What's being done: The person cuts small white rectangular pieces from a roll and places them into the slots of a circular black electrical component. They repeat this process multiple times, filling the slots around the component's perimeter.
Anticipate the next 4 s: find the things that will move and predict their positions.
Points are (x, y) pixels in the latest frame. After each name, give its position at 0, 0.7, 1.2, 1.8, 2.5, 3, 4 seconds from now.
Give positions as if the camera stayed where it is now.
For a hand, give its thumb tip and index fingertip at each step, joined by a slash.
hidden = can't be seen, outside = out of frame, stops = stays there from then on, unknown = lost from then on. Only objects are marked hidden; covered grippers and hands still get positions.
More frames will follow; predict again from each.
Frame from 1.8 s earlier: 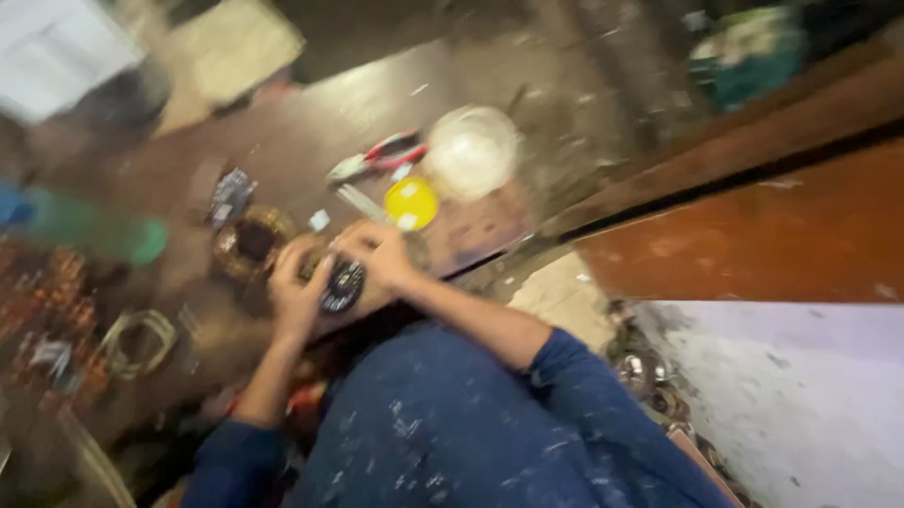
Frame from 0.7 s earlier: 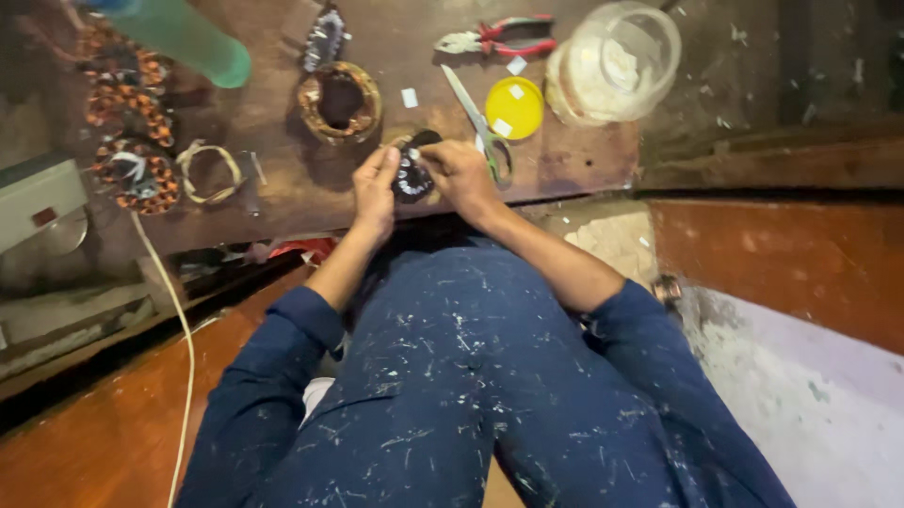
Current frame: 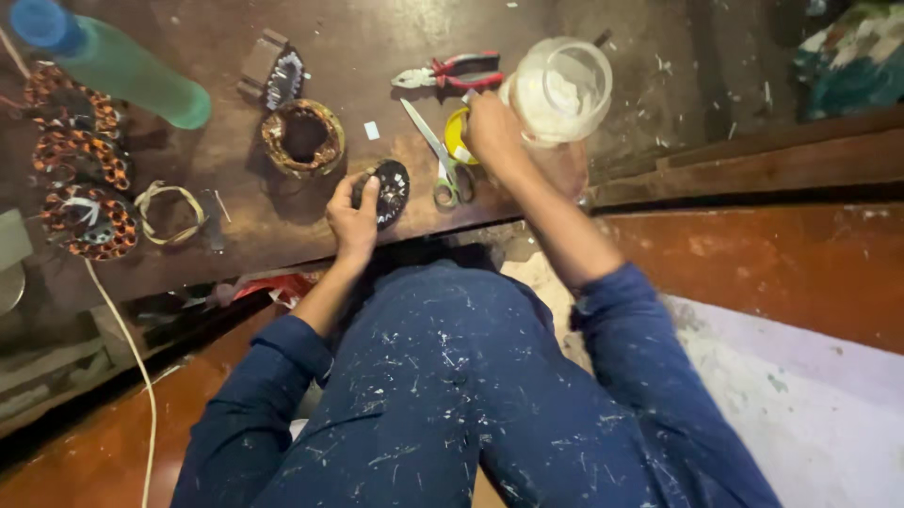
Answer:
green-handled scissors: (441, 158) (441, 158) (441, 158) (438, 162) (431, 186) (410, 204) (416, 161)
small white paper piece: (471, 103) (471, 103) (443, 118) (374, 167) (373, 162) (384, 168) (390, 185)
left hand: (375, 180)/(371, 176) (376, 184)/(371, 177) (378, 184)/(371, 176) (382, 166)/(381, 152) (378, 160)/(378, 148) (382, 165)/(381, 156) (389, 172)/(392, 161)
right hand: (476, 115)/(474, 106) (477, 98)/(477, 96) (453, 97)/(465, 96) (443, 192)/(445, 172) (436, 212)/(437, 180) (410, 250)/(408, 184) (414, 202)/(414, 172)

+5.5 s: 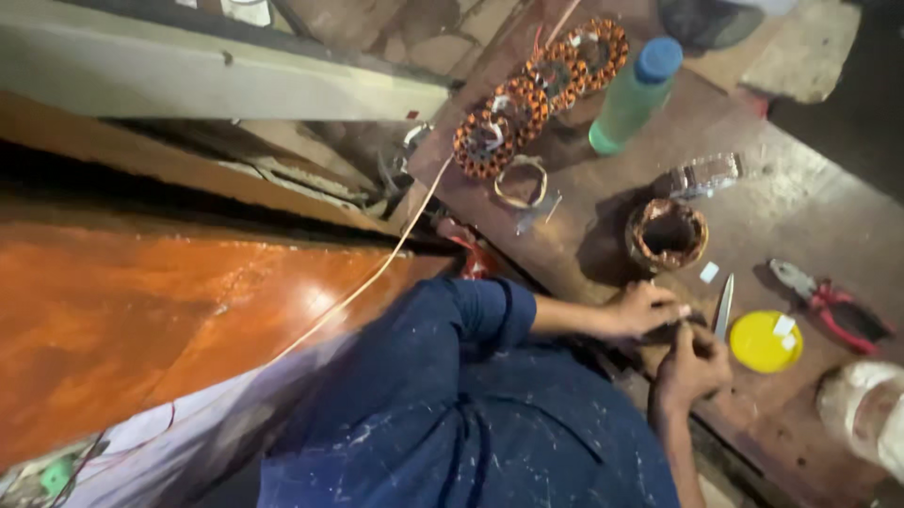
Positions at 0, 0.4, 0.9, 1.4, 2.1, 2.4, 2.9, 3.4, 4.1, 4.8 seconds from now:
black slotted circular stator: (674, 330) (673, 335) (669, 300) (649, 310) (625, 270) (636, 276) (640, 314) stops
green-handled scissors: (723, 310) (723, 310) (723, 310) (723, 310) (723, 310) (723, 310) (723, 310) (705, 295) (683, 338) (661, 325)
small white paper piece: hidden hidden hidden hidden hidden hidden (682, 291) (700, 297) (667, 284) (676, 287)
left hand: (686, 315)/(680, 314) (686, 315)/(684, 313) (673, 301)/(667, 285) (661, 301)/(656, 291) (627, 255)/(624, 252) (640, 262)/(634, 246) (685, 296)/(687, 289) (699, 297)/(708, 290) (665, 281)/(672, 272) (671, 285)/(675, 278)
right hand: (683, 329)/(689, 332) (685, 332)/(694, 326) (752, 315)/(762, 308) outside (865, 344)/(871, 332) (863, 331)/(857, 319) (706, 318)/(717, 304) (697, 337)/(714, 314) (669, 348)/(701, 318) (631, 360)/(688, 311)

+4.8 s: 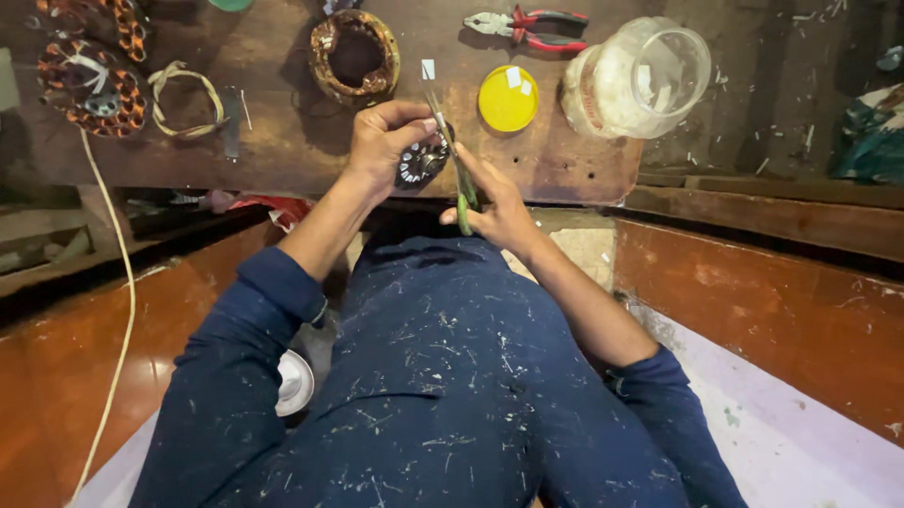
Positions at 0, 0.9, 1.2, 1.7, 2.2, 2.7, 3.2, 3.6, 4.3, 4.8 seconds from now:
black slotted circular stator: (421, 157) (421, 157) (421, 157) (428, 161) (435, 165) (430, 168) (435, 167) (435, 169) (457, 193) (461, 185)
green-handled scissors: (455, 162) (483, 149) stops
small white paper piece: (438, 121) (480, 146) (472, 150) hidden hidden hidden hidden hidden hidden hidden
left hand: (432, 123)/(432, 113) (470, 151)/(470, 138) (466, 159)/(466, 147) (452, 162)/(455, 141) (415, 141)/(433, 141) (414, 144)/(432, 144) (416, 145)/(436, 146) (417, 153)/(435, 147) (453, 148)/(452, 158) (461, 148)/(453, 153)
right hand: (441, 221)/(457, 142) (487, 158)/(477, 147) (482, 160)/(473, 152) (471, 152)/(480, 154) (440, 163)/(448, 160) (434, 158)/(440, 158) (438, 163)/(443, 152) (439, 167)/(448, 131) (473, 211)/(474, 185) (468, 213)/(463, 199)

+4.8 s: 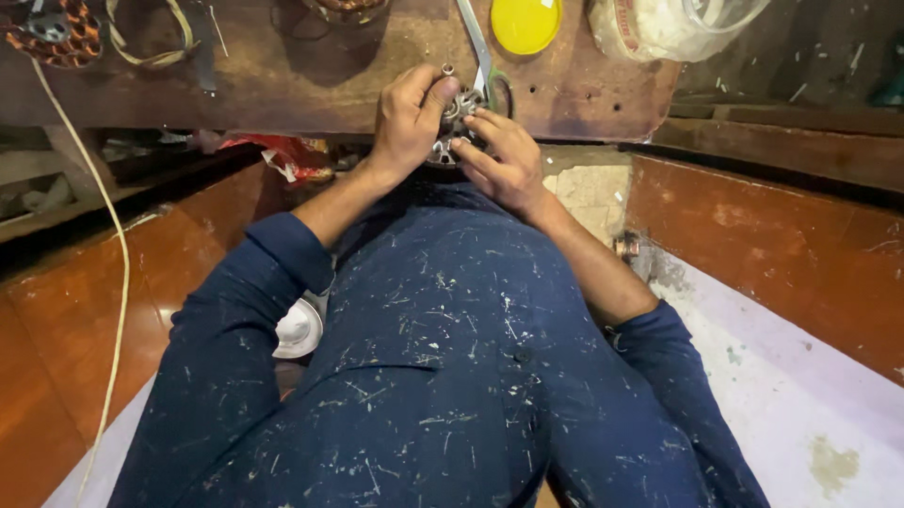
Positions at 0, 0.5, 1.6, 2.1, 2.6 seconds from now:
black slotted circular stator: (455, 127) (427, 91) stops
small white paper piece: outside outside outside (448, 11) (459, 12)
left hand: (454, 82)/(445, 89) (431, 83)/(426, 73) (345, 75)/(314, 48) (357, 78)/(326, 53) (357, 84)/(330, 61)
right hand: (463, 160)/(456, 143) (497, 109)/(510, 72) (453, 17)/outside (455, 24)/outside (465, 19)/(477, 18)

